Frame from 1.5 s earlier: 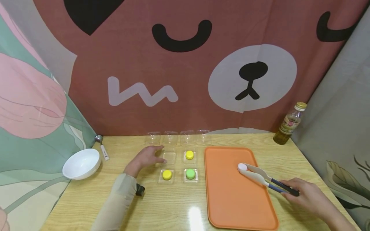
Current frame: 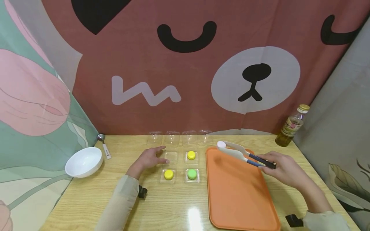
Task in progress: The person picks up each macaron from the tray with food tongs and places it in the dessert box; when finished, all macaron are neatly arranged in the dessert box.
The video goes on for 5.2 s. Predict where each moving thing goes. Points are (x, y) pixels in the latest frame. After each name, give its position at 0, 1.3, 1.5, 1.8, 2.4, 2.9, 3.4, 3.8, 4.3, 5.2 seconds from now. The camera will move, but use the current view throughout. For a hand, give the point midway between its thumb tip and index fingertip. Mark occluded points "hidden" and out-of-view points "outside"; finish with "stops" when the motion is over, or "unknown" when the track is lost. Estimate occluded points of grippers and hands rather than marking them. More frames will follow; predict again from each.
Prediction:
blue-handled food tongs: (259, 162) (221, 150) (215, 150) (208, 150) (201, 153) (199, 154) (199, 154) (206, 152) (227, 148) (273, 157)
pale pink macaron: (221, 145) (187, 142) (181, 144) (176, 145) (171, 153) (171, 154) (173, 155) stops
right hand: (259, 163) (221, 151) (215, 151) (208, 151) (201, 155) (200, 156) (200, 156) (207, 153) (228, 148) (273, 158)

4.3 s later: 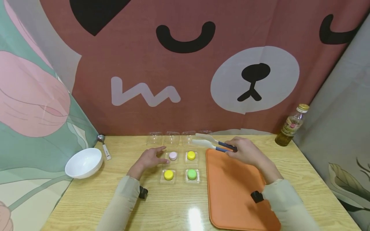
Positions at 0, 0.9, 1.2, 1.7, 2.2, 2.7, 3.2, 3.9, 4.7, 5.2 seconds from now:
blue-handled food tongs: (226, 148) (272, 157) (286, 163) (291, 168) (290, 172) (287, 177) (287, 178) (284, 176) stops
right hand: (227, 148) (273, 158) (286, 164) (293, 168) (292, 173) (289, 177) (288, 177) (248, 141) (221, 138) (214, 138)

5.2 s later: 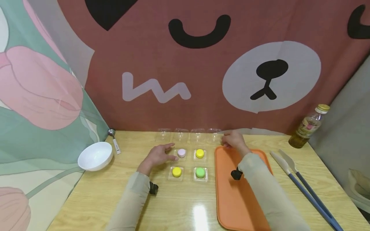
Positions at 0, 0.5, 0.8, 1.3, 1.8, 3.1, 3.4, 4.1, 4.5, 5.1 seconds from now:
clear plastic dessert box lid: (214, 135) (216, 136) (219, 134) (209, 129) (196, 130) (190, 134) (186, 136) (180, 140) (180, 146) (180, 152)
left hand: (178, 151) (177, 150) (178, 151) (177, 149) (176, 136) (184, 133) (181, 133) (177, 139) (176, 144) (176, 150)
right hand: (224, 137) (225, 135) (228, 133) (219, 130) (206, 130) (196, 135) (192, 135) (186, 140) (184, 145) (184, 150)

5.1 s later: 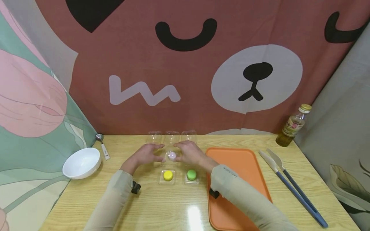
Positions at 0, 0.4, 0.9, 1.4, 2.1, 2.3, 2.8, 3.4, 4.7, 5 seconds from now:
left hand: (167, 152) (167, 154) (166, 154) (166, 155) (167, 154) (167, 154) (166, 146) (182, 135) (189, 138) (189, 139)
right hand: (174, 153) (174, 154) (174, 155) (174, 155) (175, 154) (181, 150) (197, 152) (196, 155) stops

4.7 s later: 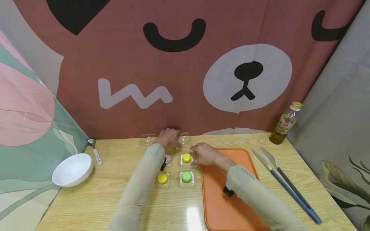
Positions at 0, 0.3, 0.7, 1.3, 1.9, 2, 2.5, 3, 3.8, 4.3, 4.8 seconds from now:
clear plastic dessert box lid: (184, 139) (184, 139) (186, 139) (187, 139) (182, 132) (182, 133) (181, 133) (186, 136) (191, 139) (188, 140) (186, 145)
right hand: (191, 157) (192, 157) (192, 157) (192, 158) (191, 157) (192, 157) (193, 146) (194, 137) (200, 138) (196, 139) (192, 141)

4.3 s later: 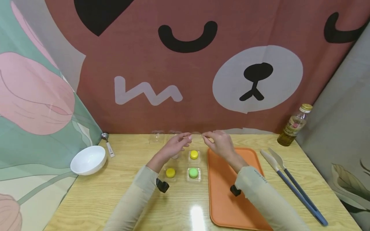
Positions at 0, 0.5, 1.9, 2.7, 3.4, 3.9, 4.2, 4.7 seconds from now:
clear plastic dessert box lid: (197, 137) (195, 141) (194, 154) stops
left hand: (193, 135) (191, 135) (192, 152) (192, 153) (192, 153) (191, 151) (183, 144) (165, 137)
right hand: (204, 137) (200, 139) (201, 152) (201, 153) (200, 153) (200, 152) (194, 151) (188, 164)

